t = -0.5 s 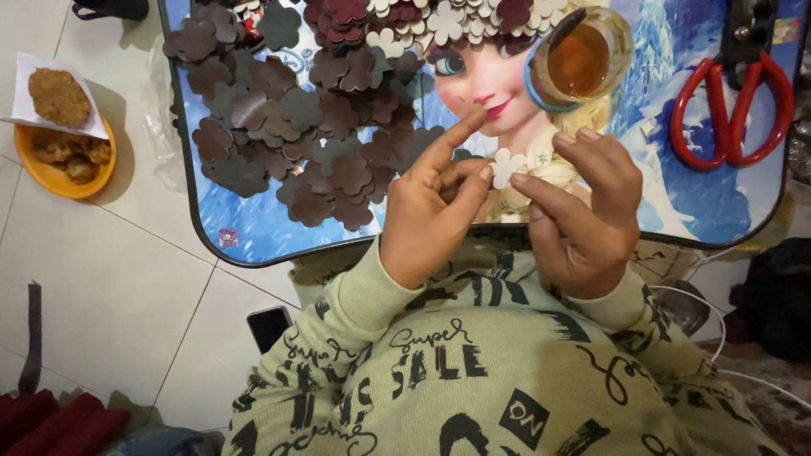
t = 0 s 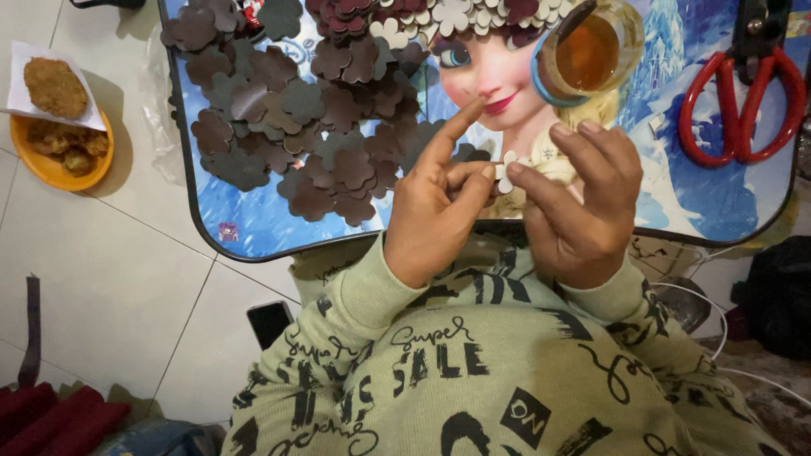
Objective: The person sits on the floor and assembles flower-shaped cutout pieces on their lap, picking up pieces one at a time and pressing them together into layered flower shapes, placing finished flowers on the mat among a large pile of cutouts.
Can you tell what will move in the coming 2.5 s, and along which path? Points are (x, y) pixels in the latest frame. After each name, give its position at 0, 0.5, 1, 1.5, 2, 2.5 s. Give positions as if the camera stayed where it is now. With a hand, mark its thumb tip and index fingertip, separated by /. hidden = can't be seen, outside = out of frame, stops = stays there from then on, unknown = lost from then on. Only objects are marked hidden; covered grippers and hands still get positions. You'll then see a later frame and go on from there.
small white flower cutout with dark reverse: (508, 172) (513, 183) (500, 212) (498, 206) (494, 206) (517, 203)
left hand: (488, 173)/(476, 104) (488, 183)/(476, 119) (460, 206)/(448, 195) (437, 184)/(422, 153) (423, 178)/(420, 154) (433, 165)/(462, 149)
right hand: (534, 194)/(516, 170) (558, 191)/(573, 159) (521, 219)/(556, 174) (516, 210)/(544, 162) (510, 211)/(535, 162) (539, 202)/(567, 144)

